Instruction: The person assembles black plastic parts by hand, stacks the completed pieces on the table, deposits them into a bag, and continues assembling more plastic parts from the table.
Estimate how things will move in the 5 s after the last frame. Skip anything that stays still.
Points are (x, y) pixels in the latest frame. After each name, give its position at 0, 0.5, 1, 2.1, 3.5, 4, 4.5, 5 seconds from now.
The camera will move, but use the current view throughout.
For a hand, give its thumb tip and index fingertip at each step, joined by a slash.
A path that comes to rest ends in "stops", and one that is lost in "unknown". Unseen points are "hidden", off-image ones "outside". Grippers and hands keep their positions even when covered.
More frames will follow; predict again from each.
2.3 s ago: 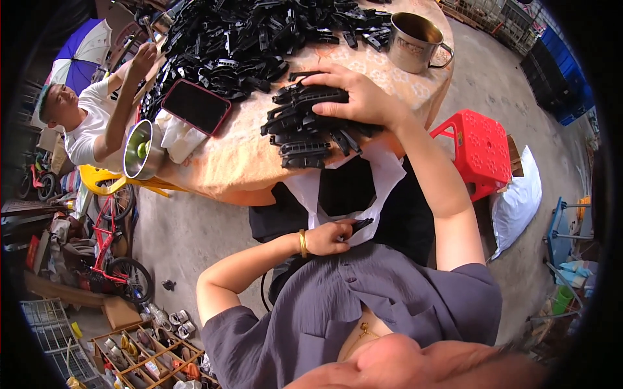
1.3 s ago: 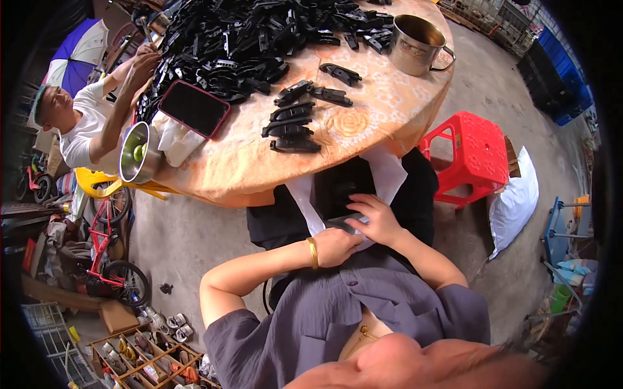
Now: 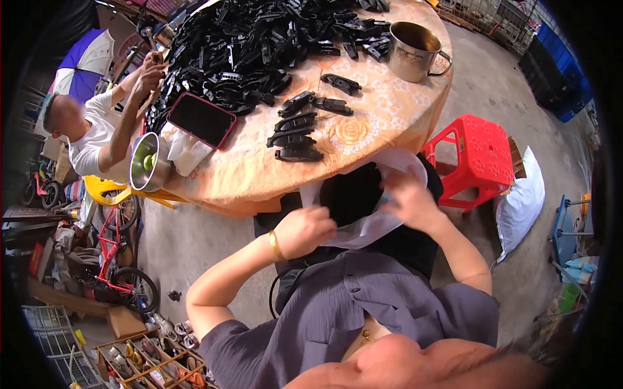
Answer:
black plastic clip: hidden hidden hidden hidden hidden hidden (259, 82) (283, 83)
left hand: (329, 236)/(330, 231) (330, 228)/(333, 216) (315, 158)/(302, 98) (308, 98)/(288, 72) (251, 87)/(247, 68) (257, 80)/(249, 75) (257, 70)/(256, 67) (272, 82)/(278, 78)
right hand: (388, 208)/(385, 188) (371, 213)/(367, 193) (319, 132)/(303, 99) (314, 106)/(304, 92) (306, 120)/(294, 97) (301, 62)/(300, 54) (303, 79)/(296, 68) (300, 69)/(301, 58)

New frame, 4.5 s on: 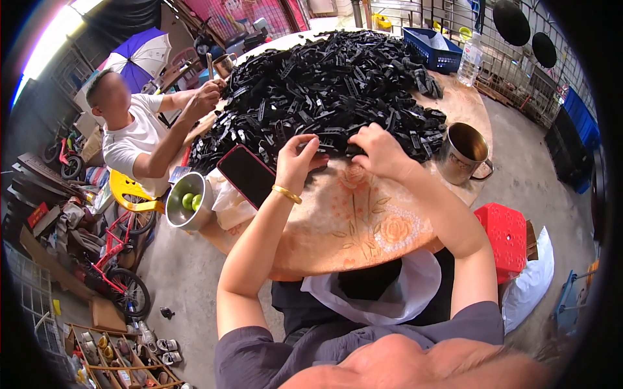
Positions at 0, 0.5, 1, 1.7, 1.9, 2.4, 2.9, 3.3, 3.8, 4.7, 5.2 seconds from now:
black plastic clip: (319, 156) (341, 159) (339, 146) (336, 142) (339, 146) (372, 189) (369, 207) stops
black plastic clip: hidden hidden hidden hidden hidden hidden (338, 141) (339, 147) (341, 147) (365, 212) (365, 212)
left hand: (318, 140)/(316, 136) (329, 155)/(334, 151) (323, 148)/(329, 142) (337, 155)/(331, 139) (339, 159)/(335, 140) (363, 191)/(364, 179) (331, 133)/(335, 121) (337, 150)/(338, 138) (340, 153)/(337, 134) (331, 142)/(331, 128) (335, 155)/(329, 130)
right hand: (357, 158)/(353, 145) (357, 149)/(361, 138) (357, 138)/(353, 127) (344, 143)/(349, 128) (348, 159)/(345, 136) (356, 150)/(359, 137) (353, 146)/(347, 135) (348, 143)/(342, 138) (352, 153)/(349, 136) (341, 163)/(336, 152) (346, 146)/(343, 135)

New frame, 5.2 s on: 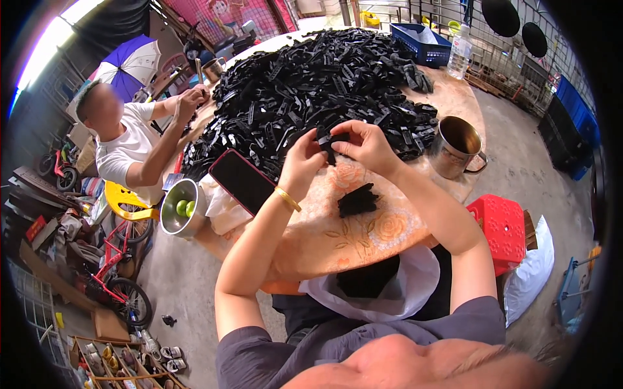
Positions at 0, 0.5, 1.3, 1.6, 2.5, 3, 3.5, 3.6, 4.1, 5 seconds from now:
black plastic clip: (328, 143) (325, 142) (357, 192) (355, 198) stops
black plastic clip: hidden hidden hidden (332, 146) (336, 150) (345, 145) (343, 157) (356, 185) (351, 196) (351, 196)
black plastic clip: hidden hidden hidden hidden (350, 170) (350, 170) (350, 170) (349, 168) (348, 161) (333, 141)
left hand: (325, 154)/(319, 130) (328, 150)/(326, 137) (353, 184)/(353, 185) (331, 145)/(325, 131) (325, 148)/(330, 146) (328, 146)/(329, 137) (341, 163)/(343, 149) (353, 184)/(355, 174) (341, 170)/(349, 154) (326, 147)/(324, 136)
right hand: (336, 145)/(332, 134) (340, 154)/(334, 139) (355, 140)/(351, 129) (341, 144)/(336, 139) (357, 136)/(350, 120) (338, 151)/(337, 132) (345, 138)/(341, 132) (351, 140)/(352, 130) (358, 126)/(356, 120) (335, 149)/(336, 130)

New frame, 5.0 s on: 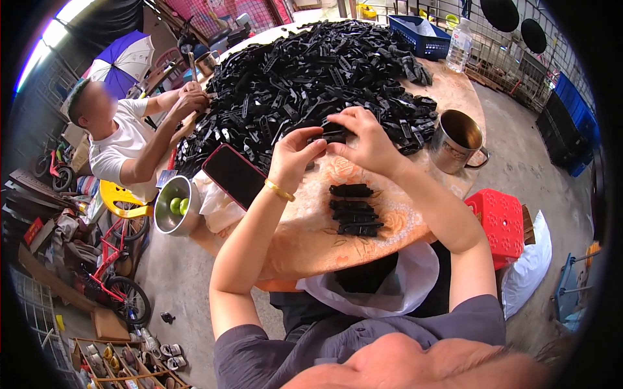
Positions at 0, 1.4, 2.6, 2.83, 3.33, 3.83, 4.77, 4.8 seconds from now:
black plastic clip: (331, 135) (390, 201) stops
black plastic clip: hidden (357, 155) (377, 178) (335, 136) (330, 145) (334, 148) (357, 176) (357, 176)
left hand: (324, 141)/(321, 129) (339, 150)/(335, 138) (360, 176)/(372, 159) (331, 138)/(335, 129) (329, 145)/(335, 135) (336, 157)/(337, 133) (325, 142)/(328, 127) (324, 138)/(325, 123)
right hand: (333, 143)/(334, 123) (357, 135)/(357, 129) (376, 127)/(371, 118) (362, 109)/(360, 101) (343, 145)/(335, 137) (345, 157)/(339, 139) (356, 145)/(349, 130) (353, 143)/(347, 128)

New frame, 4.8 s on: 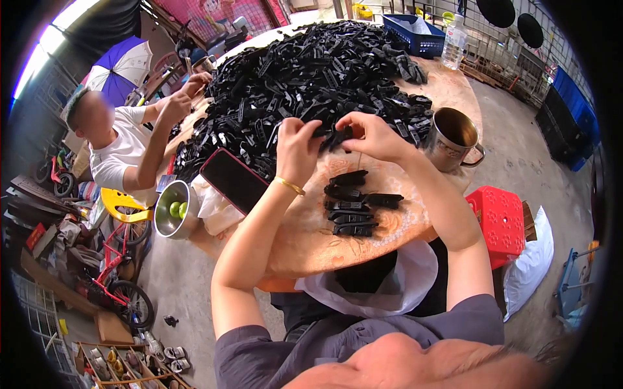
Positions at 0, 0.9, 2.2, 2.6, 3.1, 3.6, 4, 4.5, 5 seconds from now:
black plastic clip: (331, 134) (323, 143) (369, 187) stops
black plastic clip: hidden hidden (323, 142) (323, 143) (331, 143) (333, 146) (348, 188) stops
left hand: (318, 140)/(318, 125) (325, 149)/(320, 133) (314, 150)/(301, 140) (306, 142)/(305, 142) (323, 147)/(325, 149) (334, 160)/(331, 150) (339, 156)/(341, 142) (321, 150)/(314, 129) (326, 152)/(328, 143)
right hand: (346, 144)/(340, 130) (339, 146)/(332, 137) (344, 147)/(338, 136) (330, 150)/(325, 136) (333, 152)/(326, 138) (339, 137)/(334, 127) (370, 137)/(370, 125) (348, 146)/(349, 138) (340, 141)/(330, 135)

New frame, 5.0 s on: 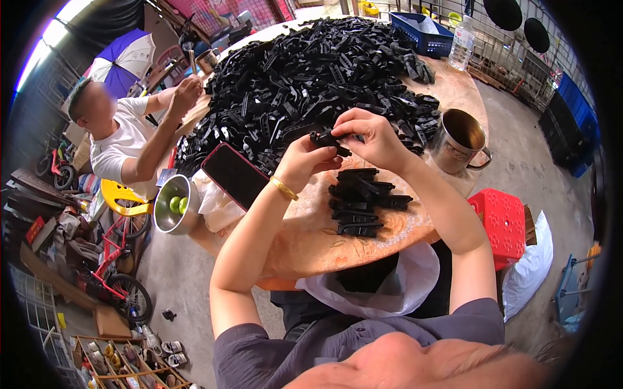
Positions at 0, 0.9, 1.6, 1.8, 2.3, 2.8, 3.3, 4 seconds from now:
black plastic clip: (330, 143) (333, 138) (350, 198) stops
black plastic clip: hidden hidden (331, 136) (331, 134) (339, 134) (334, 139) (330, 142) (358, 189)
left hand: (332, 149)/(334, 140) (332, 147)/(330, 125) (332, 138)/(337, 131) (329, 142)/(331, 132) (328, 143)/(330, 138) (331, 143)/(330, 134) (332, 148)/(328, 128) (313, 135)/(311, 123)
right hand: (347, 139)/(337, 132) (342, 149)/(339, 133) (340, 145)/(337, 132) (378, 136)/(379, 124) (354, 121)/(350, 113) (342, 142)/(339, 132) (341, 150)/(338, 131) (347, 129)/(348, 117)

